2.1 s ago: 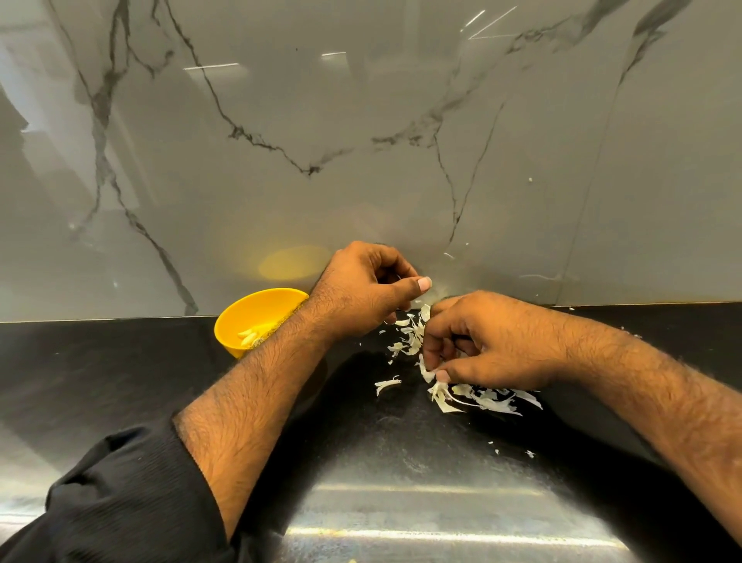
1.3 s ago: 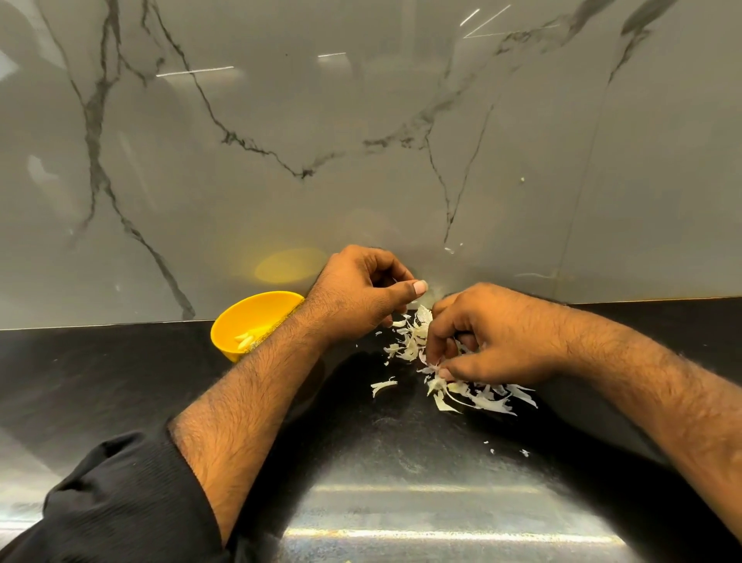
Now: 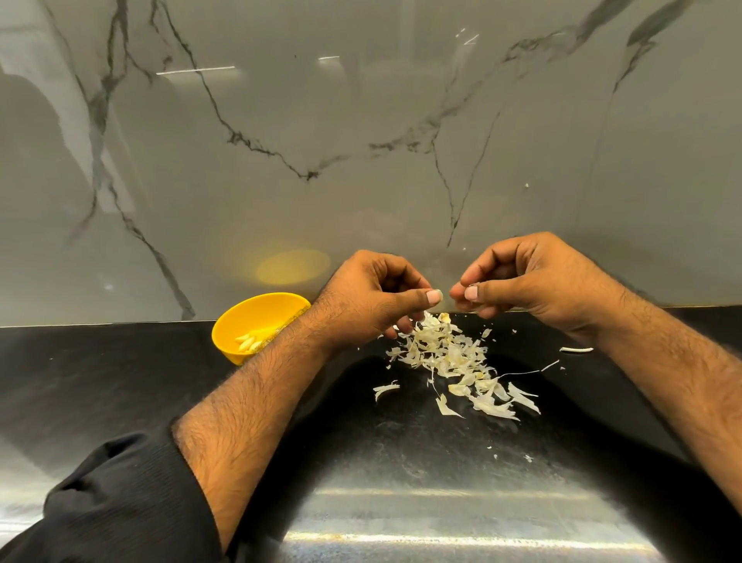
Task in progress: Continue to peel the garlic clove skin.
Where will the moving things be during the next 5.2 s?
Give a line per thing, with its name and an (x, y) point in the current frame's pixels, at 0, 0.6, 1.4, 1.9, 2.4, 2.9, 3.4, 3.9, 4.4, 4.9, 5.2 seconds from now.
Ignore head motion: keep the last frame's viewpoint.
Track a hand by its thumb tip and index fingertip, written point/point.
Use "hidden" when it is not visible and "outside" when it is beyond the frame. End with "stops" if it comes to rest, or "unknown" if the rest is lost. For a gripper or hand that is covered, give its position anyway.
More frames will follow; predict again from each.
small garlic clove: hidden (479, 321) (467, 300) (459, 285) (452, 284) (450, 282) (449, 285) (448, 288) (453, 276) (454, 284) (455, 286)
left hand: (433, 294)/(424, 295) (436, 299)/(427, 301) (430, 291)/(421, 295) (429, 293)/(424, 292) (436, 288)/(436, 285) (436, 283)/(439, 282) (440, 283)/(442, 287) (438, 283)/(437, 289) (434, 278)/(438, 281) (437, 287)/(441, 293) (438, 290)/(444, 293)
right hand: (470, 297)/(467, 286) (481, 326)/(472, 317) (486, 300)/(474, 307) (470, 295)/(462, 283) (468, 290)/(458, 283) (467, 285)/(457, 281) (461, 290)/(456, 285) (459, 296)/(446, 297) (468, 284)/(455, 288) (466, 291)/(455, 296) (465, 291)/(456, 297)

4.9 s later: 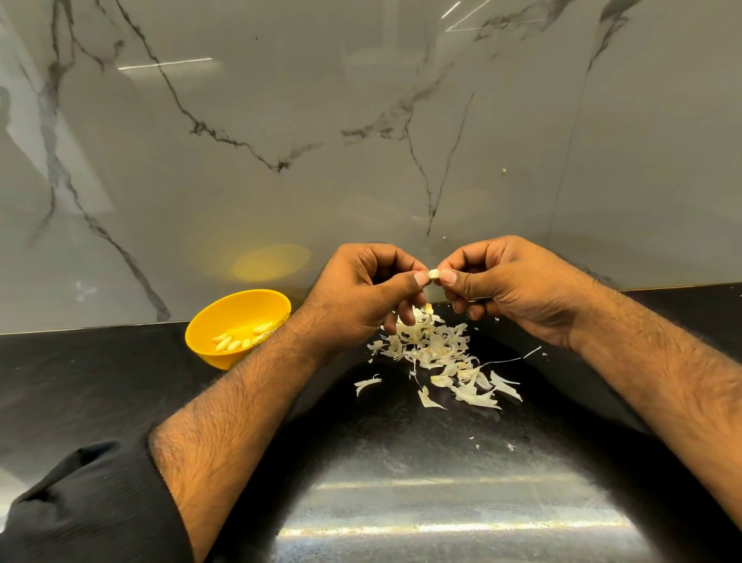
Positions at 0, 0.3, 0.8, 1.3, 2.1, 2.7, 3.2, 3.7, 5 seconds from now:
left hand: (417, 278)/(421, 283) (418, 281)/(424, 283) (418, 281)/(420, 291) (403, 280)/(402, 283) (415, 268)/(413, 270) (411, 287)/(419, 275) (414, 280)/(418, 278) (416, 280)/(422, 294) (410, 275)/(414, 286)

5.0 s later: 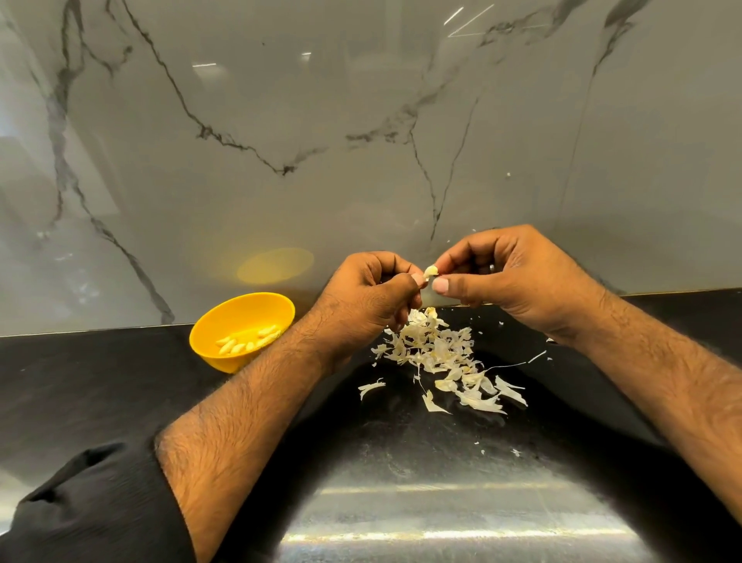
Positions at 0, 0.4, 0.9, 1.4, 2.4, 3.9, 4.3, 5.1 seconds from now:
left hand: (415, 279)/(418, 290) (425, 278)/(423, 283) (425, 278)/(423, 275) (421, 276)/(423, 275) (421, 285)/(427, 276) (419, 281)/(419, 272) (422, 285)/(426, 282) (424, 287)/(424, 283)
right hand: (441, 285)/(436, 275) (444, 270)/(440, 268) (445, 281)/(442, 278) (448, 270)/(440, 277) (446, 279)/(440, 294) (446, 258)/(434, 282) (439, 283)/(435, 292) (449, 285)/(445, 295)

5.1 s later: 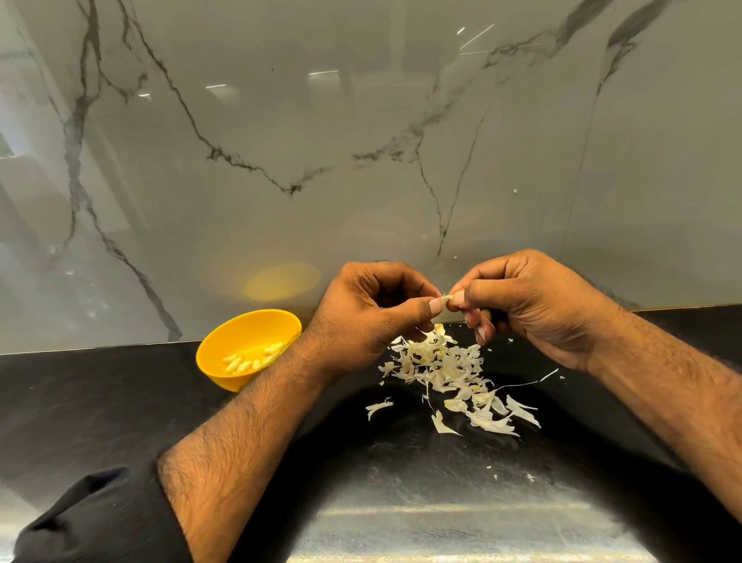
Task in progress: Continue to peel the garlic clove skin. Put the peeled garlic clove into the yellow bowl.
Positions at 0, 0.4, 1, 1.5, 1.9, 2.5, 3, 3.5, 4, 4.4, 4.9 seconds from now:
small garlic clove: (446, 300) (443, 298) (436, 300) (425, 290) (431, 298) hidden hidden hidden hidden hidden hidden
left hand: (431, 304)/(431, 299) (429, 302)/(433, 299) (423, 299)/(431, 302) (415, 295)/(421, 293) (420, 303)/(412, 279) (415, 288)/(408, 293) (253, 271)/(246, 277) (259, 267)/(241, 279) (428, 293)/(407, 301) (431, 297)/(414, 299) (423, 293)/(409, 297)
right hand: (457, 302)/(452, 312) (452, 303)/(449, 313) (446, 302)/(438, 302) (471, 332)/(460, 320) (446, 304)/(442, 265) (449, 296)/(450, 304) (331, 315)/(335, 304) (377, 308)/(371, 294) (484, 386)/(480, 375) (466, 410)/(474, 394) (485, 334)/(481, 326)

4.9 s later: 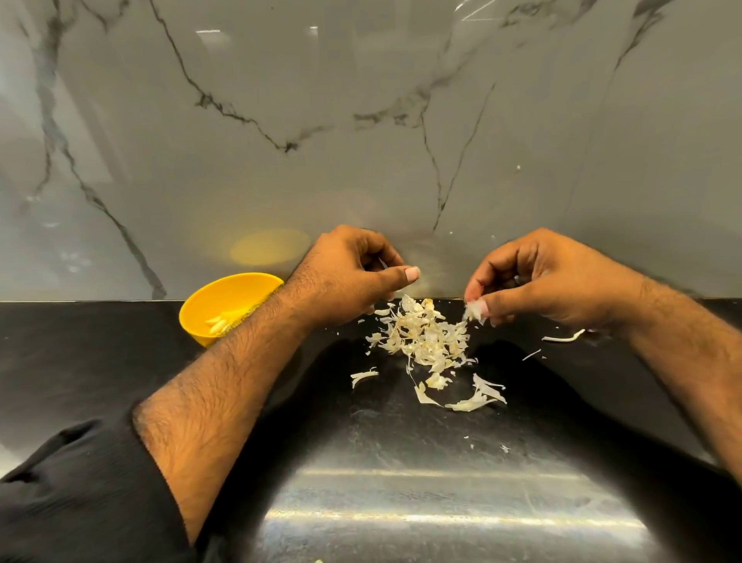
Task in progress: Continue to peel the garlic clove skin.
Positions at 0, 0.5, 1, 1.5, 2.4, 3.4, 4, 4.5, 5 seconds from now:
pile of garlic skins: (432, 348) (431, 352) (432, 353) (434, 350) (448, 368) stops
left hand: (416, 266)/(402, 270) (409, 298)/(396, 289) (414, 307)/(400, 296) (416, 301)/(402, 294) (392, 307)/(375, 295) (387, 281)/(396, 271) (405, 282)/(396, 277) (408, 286)/(397, 281) (404, 287)/(403, 283)
right hand: (475, 311)/(472, 303) (450, 354)/(445, 344) (456, 350)/(455, 339) (464, 330)/(446, 319) (458, 313)/(442, 306) (431, 338)/(420, 319) (460, 325)/(447, 301) (466, 303)/(447, 298) (468, 301)/(444, 303)

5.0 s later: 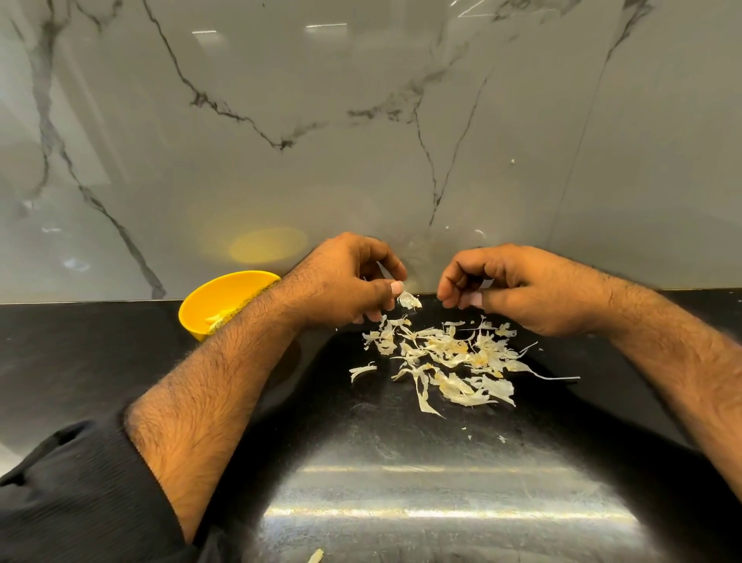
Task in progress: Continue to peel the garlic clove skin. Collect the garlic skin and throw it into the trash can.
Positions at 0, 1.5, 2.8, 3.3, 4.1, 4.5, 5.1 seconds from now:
pile of garlic skins: (450, 360) (450, 360) (422, 363) (413, 370) (424, 374) (428, 377) (448, 404)
left hand: (401, 282)/(400, 278) (383, 276)/(382, 281) (355, 256)/(361, 296) (303, 234)/(345, 277) (273, 231)/(324, 268) (251, 228)/(313, 264) (261, 228)/(325, 268)
right hand: (465, 294)/(441, 297) (474, 308)/(500, 290) (435, 325)/(470, 295) (380, 311)/(387, 297) (383, 282)/(361, 328) (376, 278)/(350, 295) (419, 329)/(386, 367)

